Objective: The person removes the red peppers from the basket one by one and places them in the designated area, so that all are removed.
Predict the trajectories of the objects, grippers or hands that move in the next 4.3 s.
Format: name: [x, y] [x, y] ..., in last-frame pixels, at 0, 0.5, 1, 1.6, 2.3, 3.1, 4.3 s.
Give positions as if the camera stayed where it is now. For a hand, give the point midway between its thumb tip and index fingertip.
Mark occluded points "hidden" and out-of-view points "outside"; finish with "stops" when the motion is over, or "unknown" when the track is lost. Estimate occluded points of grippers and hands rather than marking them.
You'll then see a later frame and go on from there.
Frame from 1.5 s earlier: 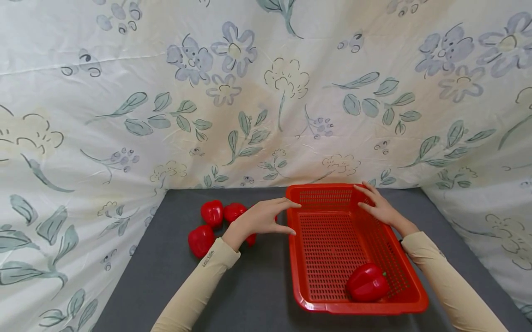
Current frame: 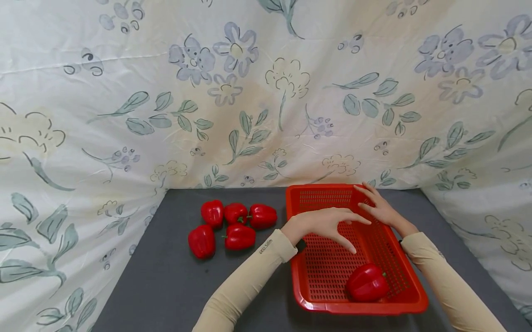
red bell pepper: [367, 283] [367, 283] [367, 283] [367, 283] [368, 284] [364, 269] [344, 251]
left hand: [365, 239] [374, 252] [378, 266] [379, 275] [377, 279] [371, 267] [349, 247]

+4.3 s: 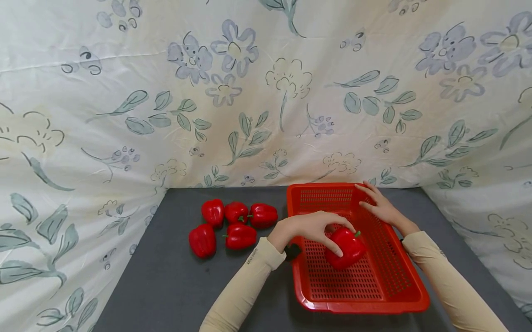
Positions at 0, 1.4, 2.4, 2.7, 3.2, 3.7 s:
red bell pepper: [345, 248] [300, 218] [274, 221] [269, 225] [267, 231] [265, 236]
left hand: [349, 245] [299, 213] [274, 218] [270, 222] [267, 228] [266, 232]

